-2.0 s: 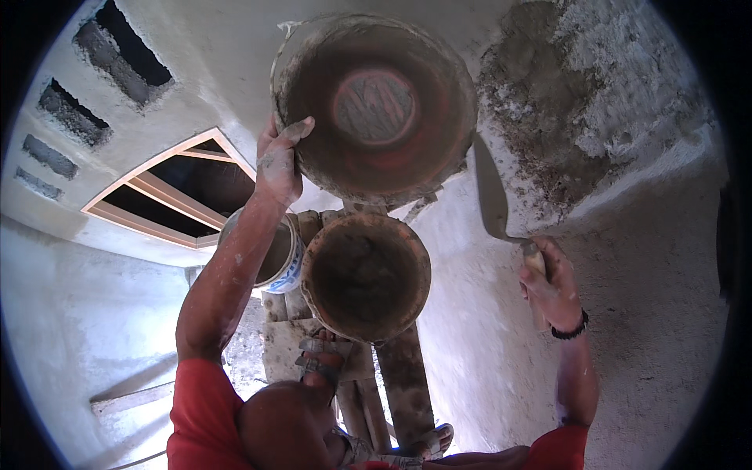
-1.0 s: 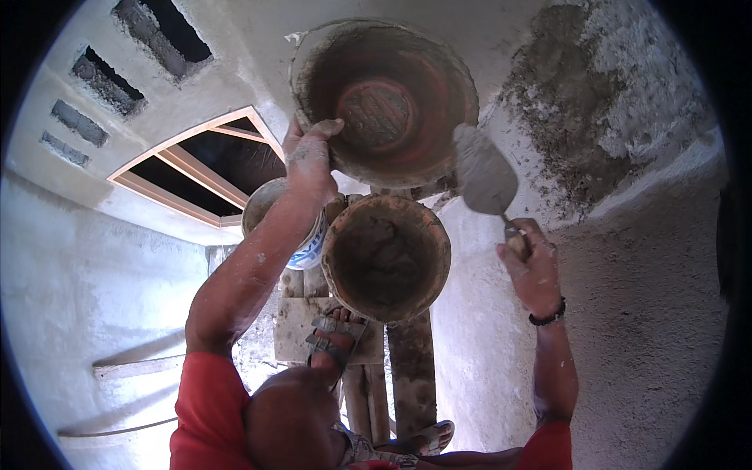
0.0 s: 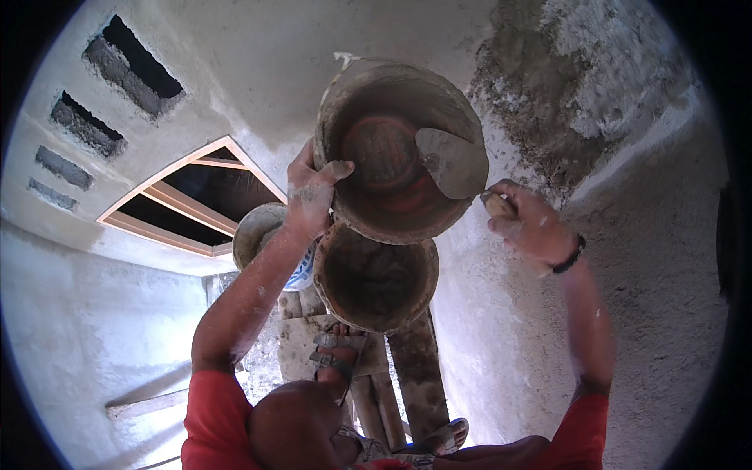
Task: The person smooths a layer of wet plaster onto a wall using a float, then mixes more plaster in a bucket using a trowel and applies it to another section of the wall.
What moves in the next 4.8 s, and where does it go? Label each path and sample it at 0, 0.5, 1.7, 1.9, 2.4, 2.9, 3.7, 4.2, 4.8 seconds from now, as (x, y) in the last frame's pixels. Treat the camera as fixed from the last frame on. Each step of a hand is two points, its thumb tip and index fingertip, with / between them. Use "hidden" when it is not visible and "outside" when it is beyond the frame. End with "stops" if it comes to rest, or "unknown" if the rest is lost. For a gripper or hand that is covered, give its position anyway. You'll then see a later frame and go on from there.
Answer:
red-bottomed plaster bucket: (399, 150) (406, 144) (409, 143) (412, 149) (418, 152) (409, 150) (349, 123) (342, 130) (220, 162)
steel trowel with wooden handle: (472, 186) (481, 145) (417, 178) (440, 131) (461, 136) (438, 162) (441, 173) (574, 163) (500, 243)
left hand: (348, 165)/(344, 132) (362, 156)/(360, 128) (352, 151)/(359, 121) (361, 152)/(367, 123) (374, 154)/(376, 118) (366, 156)/(365, 106) (297, 139)/(295, 114) (289, 144)/(288, 123) (167, 165)/(165, 164)
right hand: (492, 222)/(488, 201) (511, 173)/(501, 145) (457, 206)/(445, 184) (475, 167)/(459, 138) (492, 166)/(478, 140) (467, 186)/(462, 171) (468, 221)/(471, 195) (584, 172)/(580, 170) (518, 268)/(520, 253)

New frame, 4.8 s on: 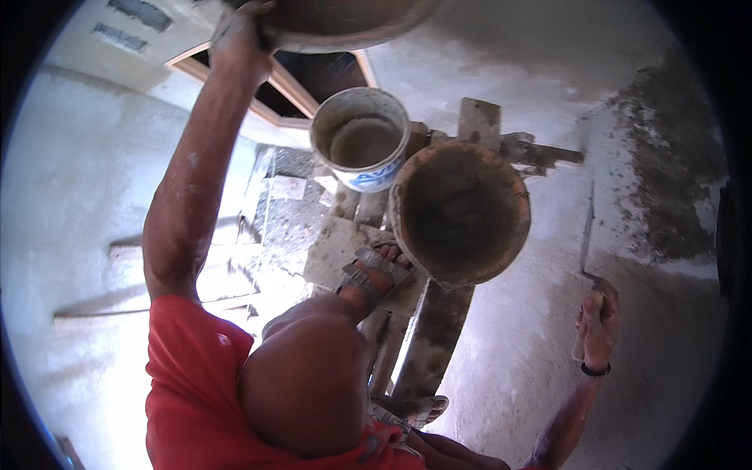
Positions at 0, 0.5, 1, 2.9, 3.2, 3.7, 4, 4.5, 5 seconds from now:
red-bottomed plaster bucket: (341, 16) (246, 217) (204, 252) (298, 175) (298, 175) (298, 175) hidden hidden hidden
steel trowel with wooden handle: (586, 261) (560, 244) (555, 253) (497, 258) (565, 212) (531, 266) (510, 280) (473, 268) (466, 234)
orange-rimmed plaster bucket: (461, 213) (461, 213) (461, 213) (486, 221) (498, 230) (498, 248) (497, 238) (484, 219) (482, 215)
left hand: (269, 4)/(266, 3) (224, 226)/(221, 227) (164, 257)/(164, 284) (450, 191)/(446, 185) (472, 200)/(473, 183) (492, 240)/(494, 218) (479, 211)/(482, 192) (452, 179)/(453, 169) (445, 179)/(447, 172)
right hand: (590, 296)/(596, 282) (567, 284)/(575, 265) (560, 288)/(567, 270) (507, 280)/(505, 271) (581, 256)/(578, 233) (532, 276)/(537, 272) (513, 303)/(516, 303) (459, 279)/(467, 284) (460, 232)/(449, 232)

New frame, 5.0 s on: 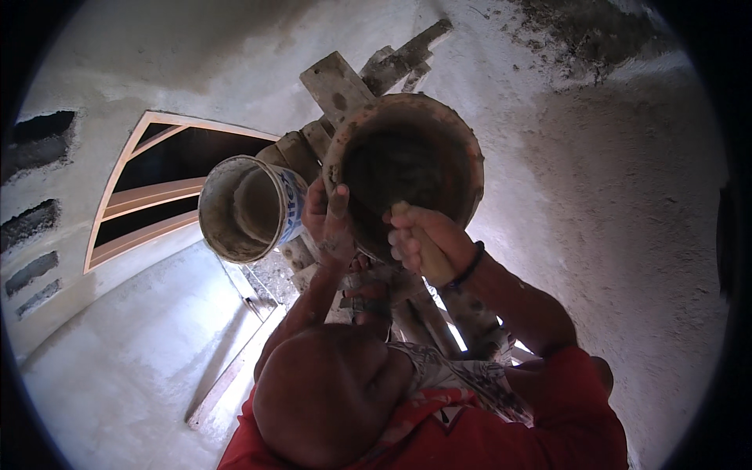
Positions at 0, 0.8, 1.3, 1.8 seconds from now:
steel trowel with wooden handle: (402, 216) (429, 165) (406, 202) (413, 157)
orange-rimmed plaster bucket: (403, 176) (389, 169) stops
left hand: (342, 185)/(339, 172) (331, 182)/(316, 174) (333, 188)/(315, 168) (345, 207)/(304, 178)
right hand: (395, 220)/(387, 227) (450, 184)/(449, 177) (402, 220)/(409, 219) (428, 160)/(426, 153)

